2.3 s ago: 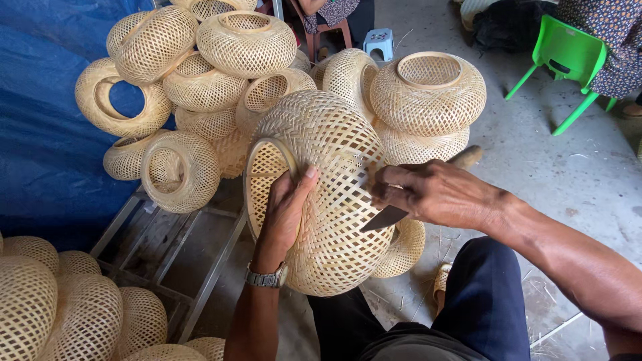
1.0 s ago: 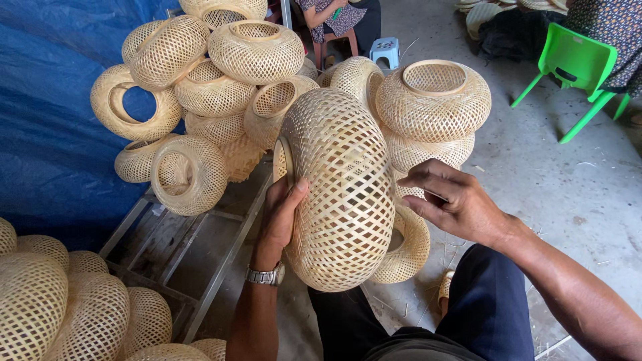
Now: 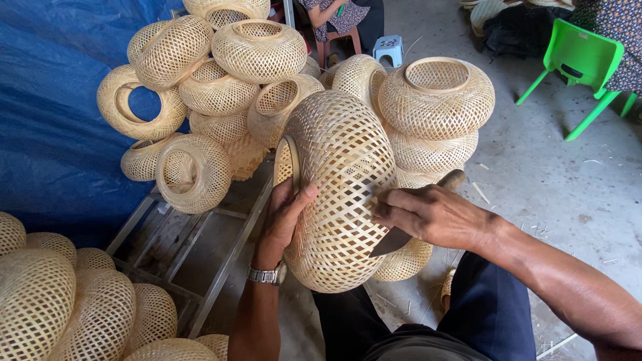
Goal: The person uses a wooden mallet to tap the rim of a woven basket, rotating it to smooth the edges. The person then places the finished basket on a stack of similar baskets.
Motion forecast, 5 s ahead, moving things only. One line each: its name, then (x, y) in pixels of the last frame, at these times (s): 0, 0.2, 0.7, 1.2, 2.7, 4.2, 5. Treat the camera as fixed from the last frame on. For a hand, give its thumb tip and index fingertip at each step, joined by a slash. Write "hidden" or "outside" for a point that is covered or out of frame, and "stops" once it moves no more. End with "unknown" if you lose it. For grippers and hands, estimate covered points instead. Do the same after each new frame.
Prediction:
round woven bamboo basket: (335, 191) (332, 187) (282, 169) (265, 162) (297, 237) stops
knife with wooden handle: (413, 219) (414, 206) (445, 210) (451, 206) hidden hidden hidden
left hand: (311, 188)/(320, 174) (306, 184)/(313, 171) (312, 189)/(298, 171) (322, 190)/(301, 174) (310, 217)/(309, 205) (321, 222)/(317, 207) (307, 232)/(298, 217)
right hand: (398, 219)/(370, 208) (391, 219)/(380, 187) (384, 215)/(383, 176) (376, 208)/(363, 162) (366, 258)/(361, 190) stops

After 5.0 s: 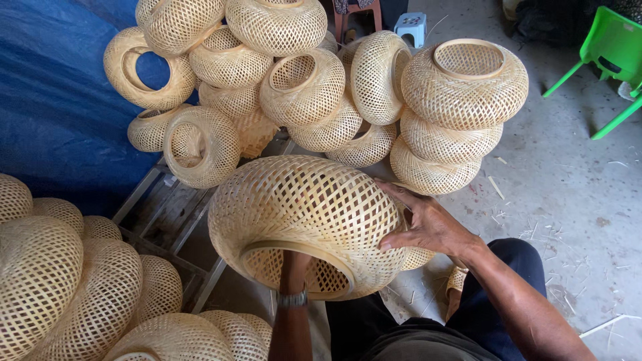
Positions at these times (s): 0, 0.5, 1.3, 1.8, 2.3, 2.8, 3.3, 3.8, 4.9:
round woven bamboo basket: (307, 226) (318, 216) (289, 204) (318, 211) (290, 201) (286, 192) (270, 192) (271, 194) (306, 190)
knife with wooden handle: hidden (413, 195) (469, 215) (447, 208) (426, 261) (453, 215) (447, 213) (451, 218) (437, 203)
left hand: (316, 218)/(307, 202) (328, 225)/(313, 206) (342, 216)/(325, 197) (341, 210)/(329, 186) (334, 194)/(320, 177) (334, 190)/(319, 173) (333, 190)/(318, 177) (333, 189)/(320, 179) (319, 205)/(304, 184)
right hand: (384, 254)/(378, 183) (402, 212)/(396, 179) (387, 222)/(366, 181) (408, 215)/(370, 197) (374, 285)/(347, 292) (381, 217)/(373, 165) (369, 220)/(357, 166) (387, 217)/(347, 188) (391, 183)/(394, 160)

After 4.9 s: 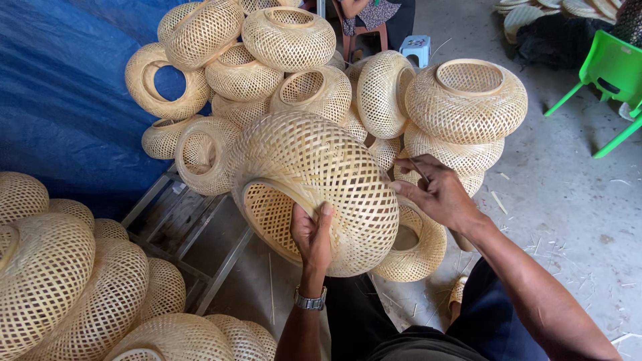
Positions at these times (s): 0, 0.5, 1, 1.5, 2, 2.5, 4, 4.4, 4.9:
round woven bamboo basket: (315, 194) (329, 208) (329, 209) (335, 213) (330, 187) (321, 182) (331, 186) stops
knife with wooden handle: (441, 209) (406, 209) (406, 214) (440, 212) (431, 205) (429, 217) (424, 202) (426, 208) (424, 210)
left hand: (327, 208)/(313, 189) (334, 226)/(326, 208) (335, 229)/(327, 211) (283, 228)/(307, 212) (292, 177)/(297, 164) (298, 170)/(306, 168) (319, 167)/(323, 160) stops
right hand: (397, 189)/(400, 167) (376, 216)/(371, 199) (378, 220)/(375, 207) (384, 201)/(386, 169) (395, 202)/(402, 191) (383, 222)/(383, 202) (390, 211)/(381, 190) (376, 226)/(366, 205) (377, 228)/(367, 205)

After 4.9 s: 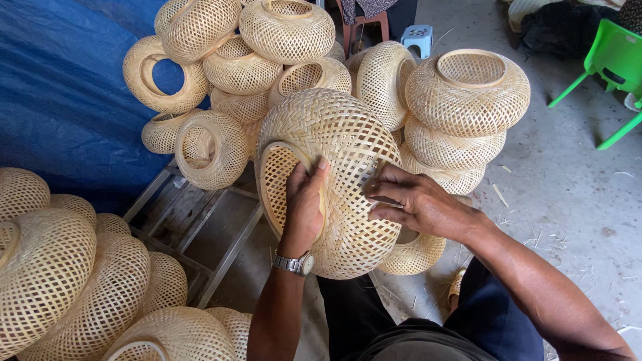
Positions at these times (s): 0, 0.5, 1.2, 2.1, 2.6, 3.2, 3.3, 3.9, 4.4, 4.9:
round woven bamboo basket: (329, 183) (317, 174) (303, 179) (307, 175) (301, 168) (295, 180) (295, 184) (307, 202) (303, 208) (294, 211)
knife with wooden handle: (421, 205) (439, 209) (457, 184) (443, 197) (437, 203) (425, 198) (422, 197) (417, 209) (416, 216) (421, 223)
left hand: (321, 162)/(325, 155) (322, 174)/(315, 159) (331, 175)/(317, 159) (321, 185)/(309, 169) (329, 207)/(312, 187) (351, 231)/(330, 212) (354, 234)/(334, 216) (363, 259)/(347, 236) (327, 216)/(334, 210) (328, 211)/(329, 198)
right hand: (374, 222)/(364, 199) (397, 185)/(396, 172) (374, 193)/(357, 153) (423, 151)/(426, 153) (388, 185)/(389, 171) (378, 191)/(406, 199) (376, 194)/(382, 189) (369, 221)/(376, 162) (369, 229)/(371, 165) (400, 207)/(388, 207)

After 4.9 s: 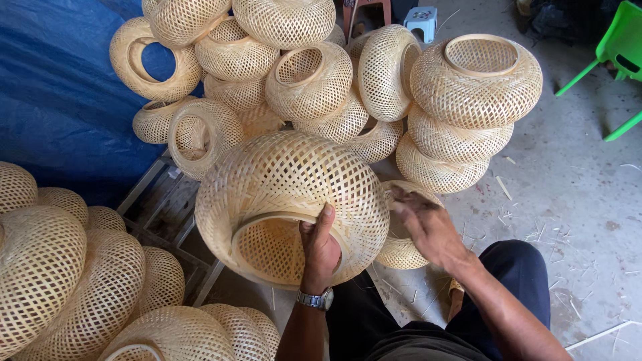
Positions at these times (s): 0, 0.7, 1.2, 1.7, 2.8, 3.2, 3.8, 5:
round woven bamboo basket: (292, 211) (289, 215) (288, 216) (286, 216) (314, 214) stops
knife with wooden handle: (425, 224) (434, 234) (422, 235) (474, 236) (455, 220) (458, 229) (462, 230) (468, 229)
left hand: (327, 210)/(329, 197) (329, 216)/(333, 207) (327, 218)/(331, 208) (309, 220)/(318, 218) (341, 226)/(340, 213) (345, 232)/(341, 203) (343, 229)/(341, 206) (344, 218)/(345, 201)
right hand: (403, 207)/(390, 205) (366, 223)/(362, 185) (370, 221)/(366, 196) (411, 197)/(416, 189) (389, 214)/(384, 169) (395, 223)/(390, 181) (394, 229)/(387, 186) (411, 233)/(356, 210)

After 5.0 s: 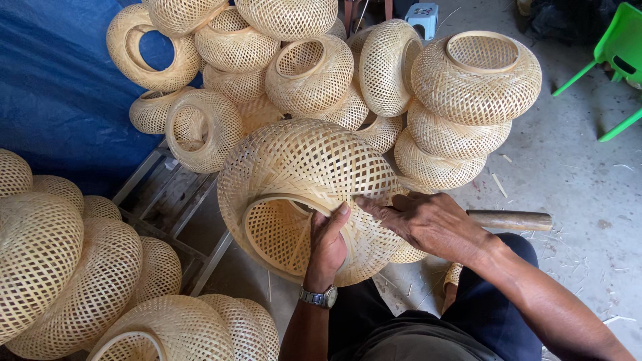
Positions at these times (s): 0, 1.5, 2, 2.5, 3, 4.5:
round woven bamboo basket: (311, 203) (303, 208) (305, 210) (309, 210) (321, 211) (333, 215)
knife with wooden handle: (466, 218) (406, 207) (399, 208) (407, 188) (412, 188) (452, 217)
left hand: (343, 207)/(344, 191) (328, 223)/(327, 203) (327, 227)/(322, 200) (329, 230)/(325, 202) (343, 229)/(341, 206) (307, 200)/(318, 181)
right hand: (409, 221)/(356, 198) (374, 215)/(373, 186) (366, 215)/(364, 199) (378, 197)/(371, 181) (369, 237)/(351, 206) (395, 222)/(393, 160)

